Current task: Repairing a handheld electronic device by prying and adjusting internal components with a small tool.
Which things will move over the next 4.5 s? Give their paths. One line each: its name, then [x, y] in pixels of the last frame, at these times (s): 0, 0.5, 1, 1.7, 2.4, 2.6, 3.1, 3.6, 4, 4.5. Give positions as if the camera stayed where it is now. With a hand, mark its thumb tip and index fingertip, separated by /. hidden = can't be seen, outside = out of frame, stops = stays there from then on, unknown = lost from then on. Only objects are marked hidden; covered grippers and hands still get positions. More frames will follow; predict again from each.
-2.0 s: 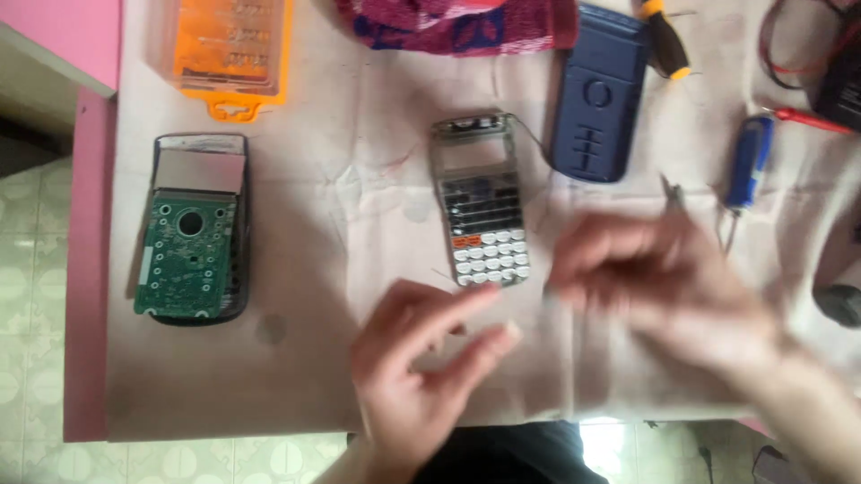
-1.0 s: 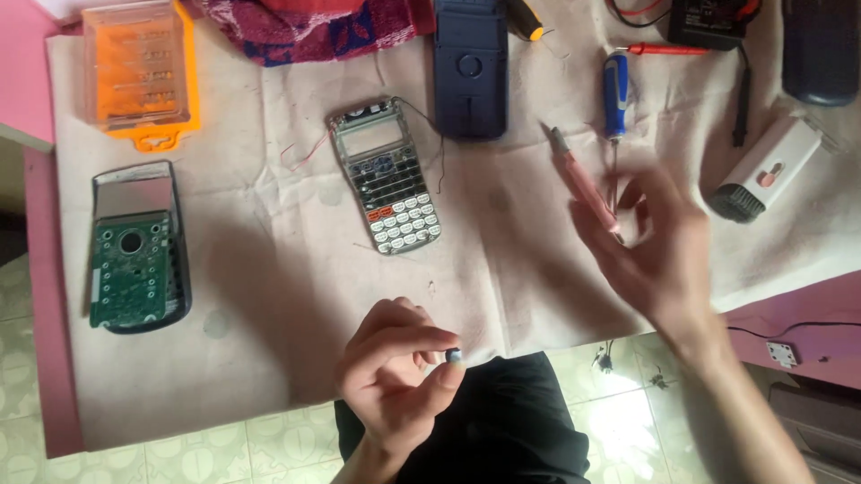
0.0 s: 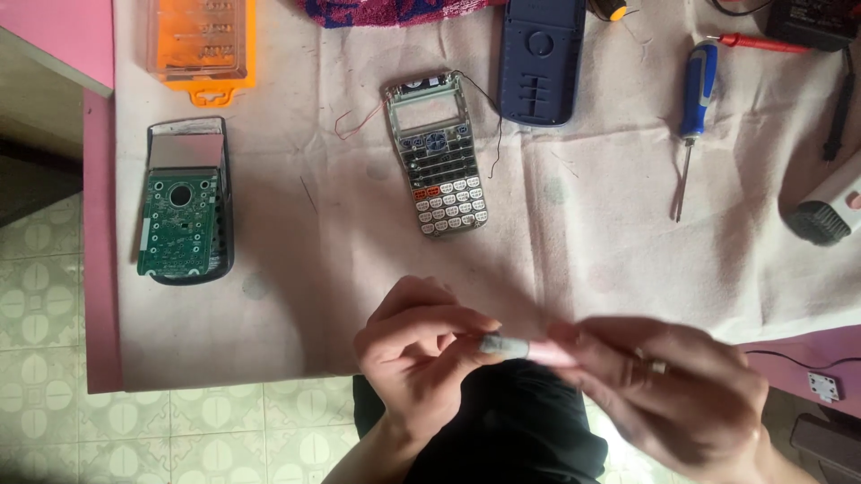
pink cleaning brush pen: [562, 355] [547, 347] [663, 203] [617, 217] stops
small blue calculator key: [486, 344] [469, 323] [453, 304] [488, 318] [526, 333] [532, 332] [529, 334] [525, 332] [522, 327] [505, 285]
left hand: [497, 343]/[483, 317] [483, 332]/[472, 309] [458, 306]/[465, 295] [523, 341]/[528, 316] [524, 331]/[533, 308] [528, 332]/[535, 314] [530, 327]/[541, 320] [520, 328]/[536, 322] [514, 329]/[511, 334] [498, 289]/[511, 277]
right hand: [559, 378]/[573, 340] [550, 371]/[552, 327] [659, 202]/[649, 184] [549, 353]/[522, 326] [546, 338]/[532, 309] [541, 345]/[535, 309] [549, 342]/[539, 320] [539, 345]/[527, 304] [543, 349]/[519, 298] [531, 296]/[512, 267]

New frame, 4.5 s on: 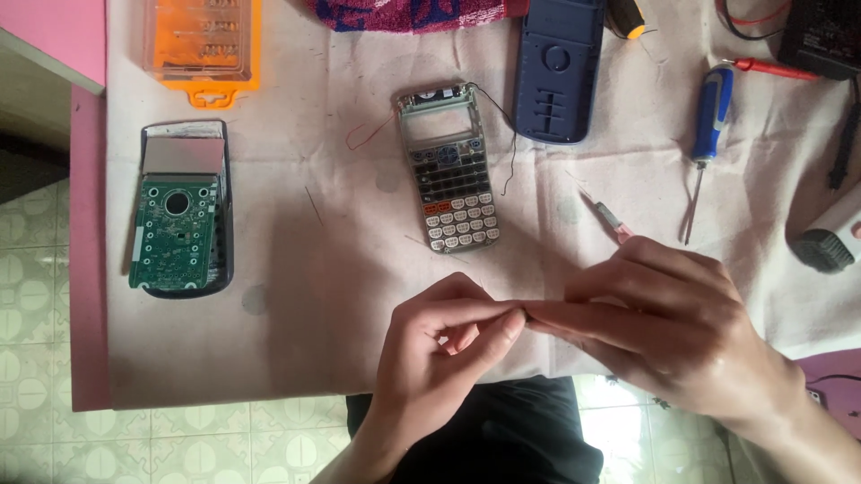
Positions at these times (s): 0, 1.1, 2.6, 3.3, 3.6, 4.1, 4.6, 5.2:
small blue calculator key: [525, 316] [462, 142] [463, 147] [463, 147] [463, 147] [463, 147] hidden hidden
small blue calculator key: hidden hidden [470, 138] [473, 143] [469, 139] hidden hidden [595, 397]
left hand: [518, 320]/[529, 306] [409, 216]/[420, 201] [416, 222]/[421, 203] [418, 225]/[424, 204] [415, 224]/[421, 204] [496, 291]/[532, 278] [608, 401]/[634, 390] [596, 399]/[601, 398]
right hand: [554, 329]/[535, 300] [464, 141]/[453, 130] [486, 137]/[469, 136] [475, 137]/[473, 134] [469, 135]/[473, 130] [529, 265]/[533, 258] [679, 430]/[622, 384] [678, 317]/[717, 285]

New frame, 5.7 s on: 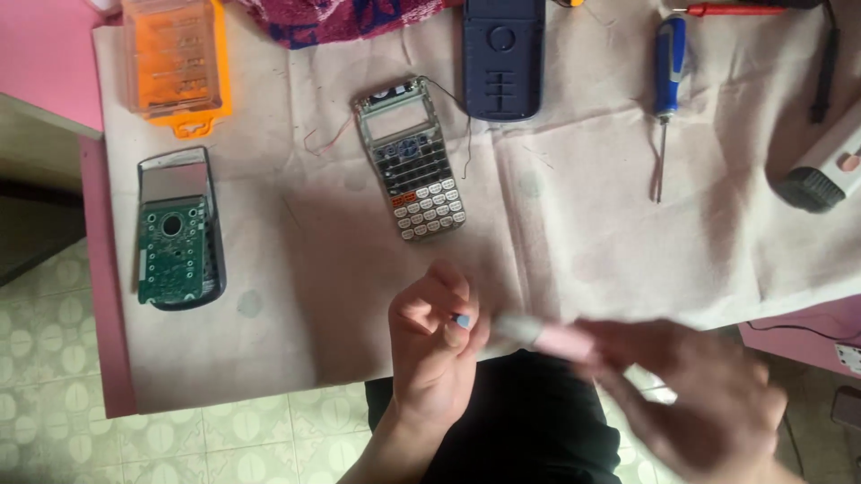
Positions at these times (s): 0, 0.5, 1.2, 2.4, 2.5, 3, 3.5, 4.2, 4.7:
pink cleaning brush pen: [585, 348] [494, 355] hidden [630, 189] stops
small blue calculator key: [461, 321] [413, 306] [418, 281] [510, 306] [515, 302] [501, 282] [518, 296] [472, 198] [446, 140]
left hand: [464, 324]/[461, 323] [401, 317]/[420, 310] [411, 287]/[416, 310] [505, 280]/[536, 301] [512, 287]/[532, 301] [481, 265]/[515, 276] [509, 280]/[509, 330] [518, 340]/[525, 342] [392, 249]/[423, 227]
right hand: [581, 366]/[567, 322] [495, 382]/[496, 348] [603, 306]/[609, 279] [510, 312]/[521, 304] [511, 316]/[530, 319] [629, 208]/[658, 189] [533, 305]/[523, 287] [543, 351]/[513, 323] [443, 146]/[435, 131]

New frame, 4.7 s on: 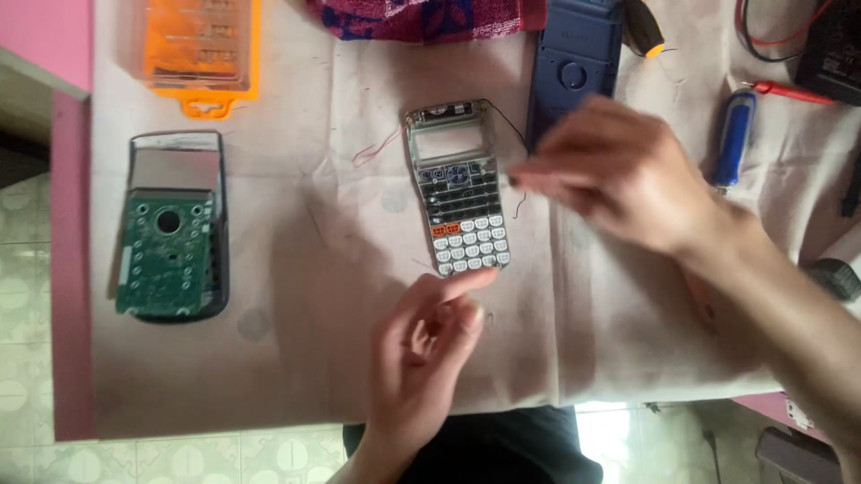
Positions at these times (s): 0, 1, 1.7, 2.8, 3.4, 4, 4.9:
small blue calculator key: [513, 180] [490, 161] [486, 172] stops
left hand: [475, 314]/[494, 281] [428, 274]/[441, 271] [429, 277]/[441, 274] [434, 283]/[448, 278] [429, 258]/[410, 204] [445, 229]/[435, 184] [439, 223]/[428, 189]
right hand: [520, 192]/[513, 173] [505, 154]/[489, 147] [493, 158]/[494, 153] [491, 178]/[465, 164] [529, 254]/[527, 221] [596, 200]/[587, 180] [603, 224]/[596, 206]

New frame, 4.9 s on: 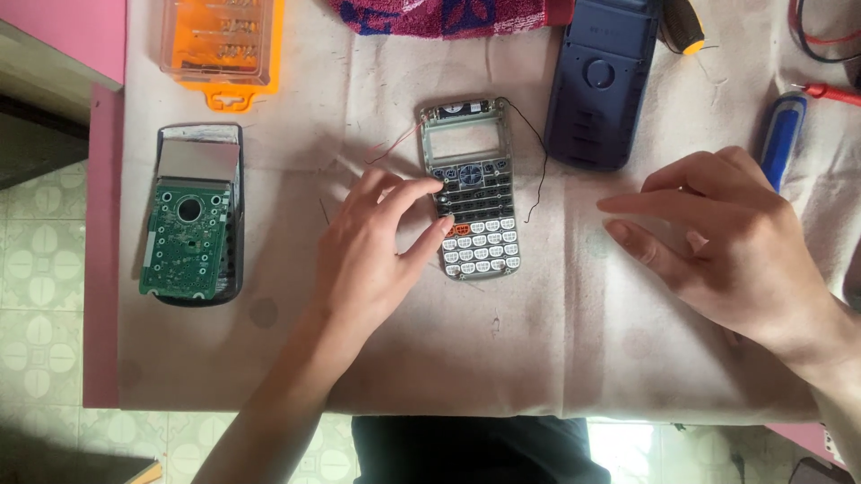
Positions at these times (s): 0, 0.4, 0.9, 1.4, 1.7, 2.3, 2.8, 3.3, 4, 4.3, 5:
small black calculator key: hidden hidden [442, 201] [442, 201] hidden hidden hidden hidden [439, 194] [439, 190] [575, 323]
left hand: [446, 220]/[437, 185] [450, 221]/[436, 193] [441, 216]/[433, 202] [425, 196]/[428, 198] [426, 193]/[427, 196] [427, 199]/[431, 197] [387, 200]/[419, 195] [426, 193]/[427, 200] [431, 186]/[432, 189] [431, 188]/[431, 189] [566, 330]/[566, 315]
right hand: [618, 229]/[612, 210] [513, 299]/[532, 251] [502, 288]/[533, 249] [503, 285]/[533, 257] [502, 286]/[534, 258] [503, 286]/[532, 257] [506, 286]/[532, 257] [504, 289]/[532, 258] [509, 288]/[527, 254] [516, 292]/[531, 257] [588, 330]/[604, 318]

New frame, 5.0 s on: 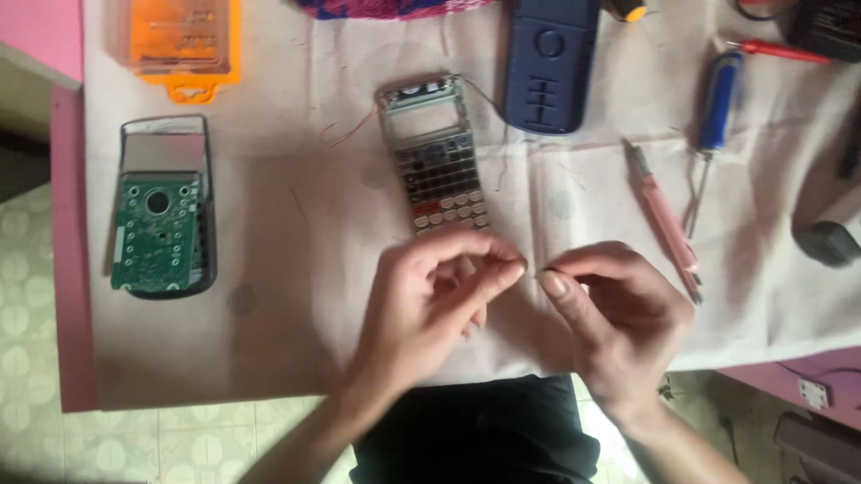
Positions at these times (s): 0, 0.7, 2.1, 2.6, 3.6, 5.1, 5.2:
pink cleaning brush pen: [666, 222] [666, 222] [502, 412] [491, 389] [662, 213] stops
small black calculator key: [523, 263] [547, 391] hidden hidden [527, 417] [455, 312] [438, 286]
left hand: [520, 276]/[521, 264] [533, 399]/[547, 378] [448, 379]/[442, 365] [427, 369]/[424, 362] [509, 391]/[495, 367] [448, 323]/[455, 316] [424, 293]/[440, 290]
right hand: [545, 280]/[559, 267] [571, 419]/[563, 394] [492, 446]/[503, 412] [486, 430]/[489, 385] [535, 438]/[550, 411] [471, 318]/[461, 299] [459, 297]/[446, 278]

